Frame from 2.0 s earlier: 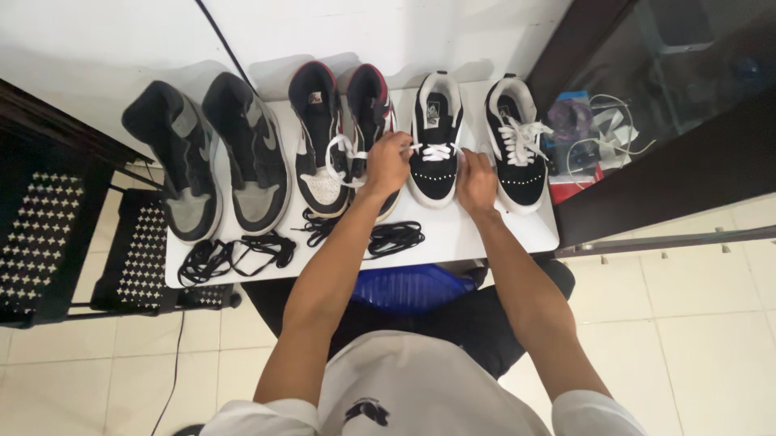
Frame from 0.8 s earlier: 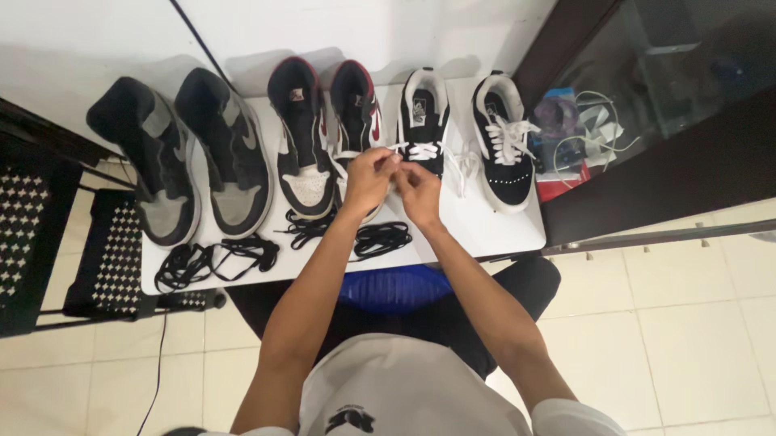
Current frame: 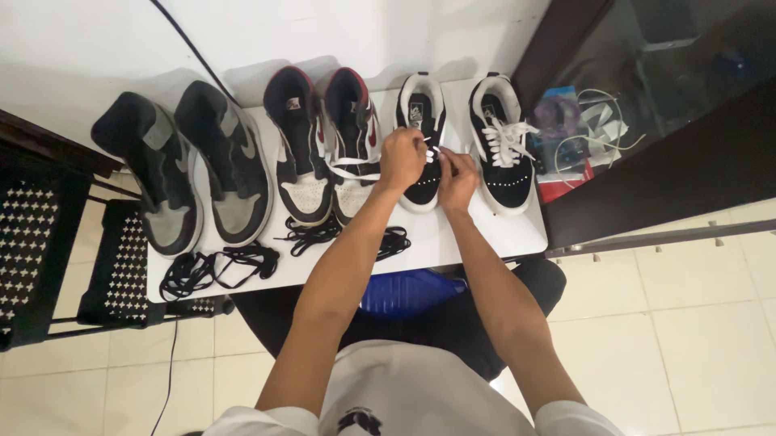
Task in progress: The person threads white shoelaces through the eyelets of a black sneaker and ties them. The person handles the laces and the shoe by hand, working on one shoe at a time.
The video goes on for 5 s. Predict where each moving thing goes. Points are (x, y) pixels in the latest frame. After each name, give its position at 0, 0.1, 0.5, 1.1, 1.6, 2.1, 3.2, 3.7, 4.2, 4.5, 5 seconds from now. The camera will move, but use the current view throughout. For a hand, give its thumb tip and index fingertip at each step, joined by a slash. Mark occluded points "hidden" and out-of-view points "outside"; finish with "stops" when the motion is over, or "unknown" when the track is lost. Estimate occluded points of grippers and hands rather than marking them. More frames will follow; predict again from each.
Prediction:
left hand: (421, 140)/(421, 137) (421, 141)/(421, 138) (427, 139)/(430, 136) (430, 141)/(429, 136) (423, 148)/(425, 144) (424, 139)/(422, 139) (417, 132)/(427, 131) (416, 141)/(411, 144) (415, 120)/(419, 119) (423, 136)/(421, 127) (405, 140)/(422, 127)
right hand: (443, 154)/(443, 146) (442, 156)/(442, 147) (446, 158)/(442, 149) (442, 142)/(444, 138) (524, 105)/(514, 119) (436, 150)/(445, 150) (467, 136)/(478, 124) (455, 119)/(479, 104) (440, 150)/(441, 132) (472, 149)/(456, 131) (435, 142)/(437, 139)

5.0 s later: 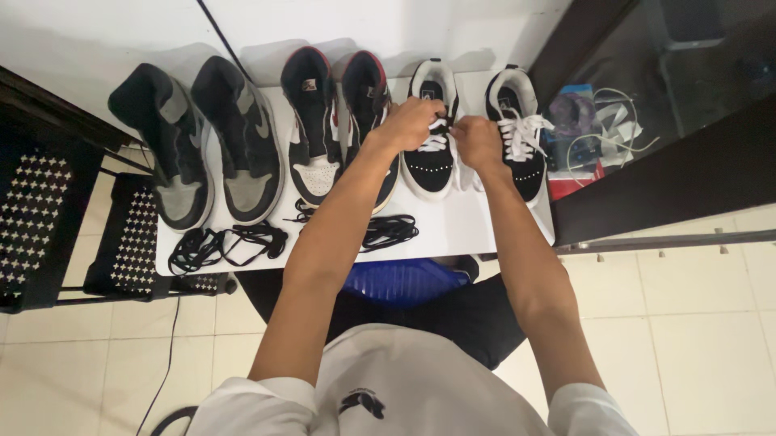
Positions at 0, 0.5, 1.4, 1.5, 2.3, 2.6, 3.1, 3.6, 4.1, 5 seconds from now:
left hand: (423, 126)/(442, 113) (416, 133)/(438, 117) (431, 131)/(438, 125) (431, 130)/(440, 122) (423, 140)/(435, 133) (413, 111)/(418, 102) (429, 125)/(426, 121) (421, 145)/(424, 147) (372, 121)/(380, 120) (416, 135)/(424, 141)
right hand: (453, 130)/(455, 126) (460, 130)/(465, 113) (452, 131)/(455, 125) (457, 129)/(457, 124) (462, 132)/(457, 125) (455, 113)/(453, 109) (459, 129)/(460, 125) (426, 142)/(434, 134) (458, 105)/(455, 103) (429, 135)/(426, 150)

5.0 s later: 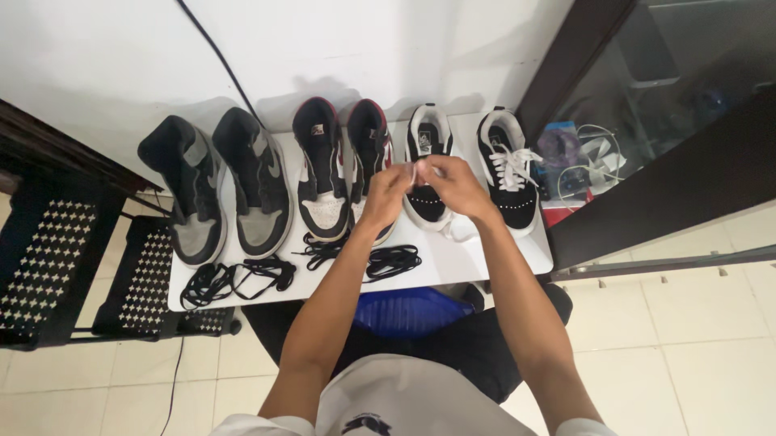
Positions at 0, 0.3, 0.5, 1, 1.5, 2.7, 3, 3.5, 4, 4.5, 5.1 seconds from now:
white shoelace: (423, 176) (430, 179) (435, 176) (462, 179) (432, 172) (424, 169) (424, 172) (428, 173) (437, 169) (432, 163) (431, 165)
left hand: (409, 167)/(417, 173) (387, 174)/(391, 194) (380, 172)/(385, 192) (462, 231)/(457, 229) (423, 142)/(410, 148) (414, 145)/(413, 151) (416, 144)/(413, 150) (421, 165)/(416, 161) (412, 159)/(409, 157) (349, 145)/(347, 148) (415, 168)/(419, 147)
right hand: (420, 166)/(418, 180) (452, 167)/(450, 167) (482, 158)/(478, 164) (508, 110)/(496, 119) (439, 156)/(439, 154) (425, 156)/(426, 156) (426, 160)/(425, 160) (433, 162)/(431, 160) (473, 150)/(481, 119) (486, 107)/(489, 87) (451, 135)/(428, 109)

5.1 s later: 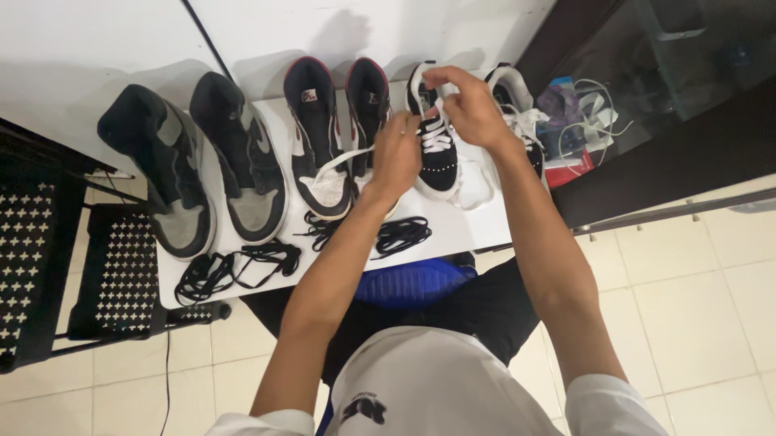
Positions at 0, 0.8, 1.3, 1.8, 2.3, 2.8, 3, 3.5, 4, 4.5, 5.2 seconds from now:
white shoelace: (430, 137) (419, 138) (425, 142) (424, 148) (431, 143) (434, 145) (434, 144) (436, 143) (435, 144) (434, 141) (451, 140)
left hand: (412, 140)/(416, 117) (351, 138)/(356, 121) (386, 143)/(390, 135) (402, 141)/(406, 133) (388, 144)/(390, 142) (404, 147)/(407, 140) (389, 149)/(391, 143) (419, 137)/(418, 133) (405, 147)/(408, 132) (404, 134)/(398, 133) (481, 195)/(486, 179)
right hand: (452, 103)/(427, 74) (451, 130)/(436, 124) (453, 140)/(441, 124) (449, 146)/(442, 140) (454, 141)/(457, 137) (453, 144)/(457, 139) (453, 142)/(456, 137) (446, 135)/(448, 132) (446, 135)/(450, 129) (468, 149)/(468, 139) (491, 120)/(482, 112)

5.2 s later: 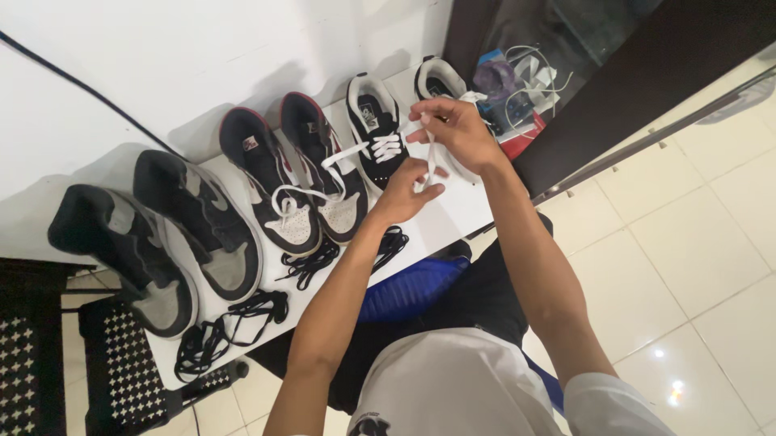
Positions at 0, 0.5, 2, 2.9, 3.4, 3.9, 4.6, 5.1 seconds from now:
left hand: (442, 189)/(442, 172) (354, 173)/(341, 160) (294, 146)/(280, 86) (381, 120)/(377, 121) (368, 94)/(368, 83) (338, 89)/(342, 90) (379, 121)/(382, 120) (392, 123)/(391, 120)
right hand: (423, 118)/(413, 112) (448, 132)/(446, 123) (415, 159)/(416, 156) (404, 137)/(405, 130) (410, 139)/(408, 117) (393, 148)/(399, 131) (412, 139)/(412, 131) (401, 135)/(402, 124)

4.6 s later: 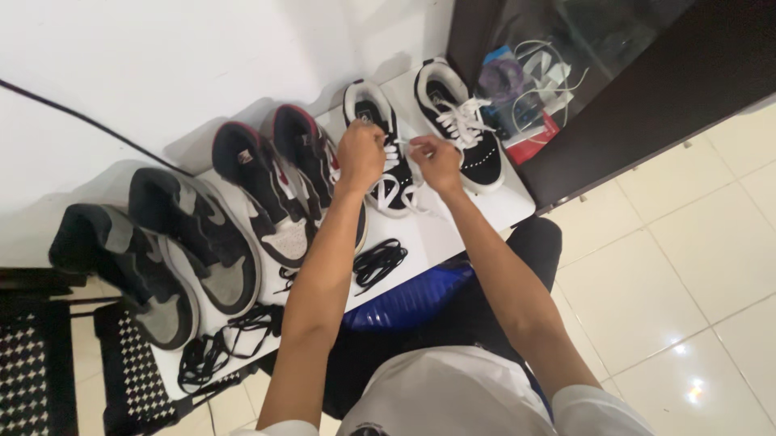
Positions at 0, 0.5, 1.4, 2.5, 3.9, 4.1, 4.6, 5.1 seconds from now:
left hand: (379, 135)/(382, 134) (393, 136)/(391, 134) (392, 142)/(393, 134) (378, 155)/(387, 140) (379, 146)/(373, 111) (383, 144)/(375, 117) (372, 141)/(345, 123) (364, 150)/(346, 135)
right hand: (414, 151)/(414, 143) (403, 147)/(404, 136) (407, 138)/(409, 137) (401, 146)/(403, 143) (443, 131)/(439, 135) (438, 122)/(437, 128) (445, 114)/(458, 106) (410, 169)/(414, 153)

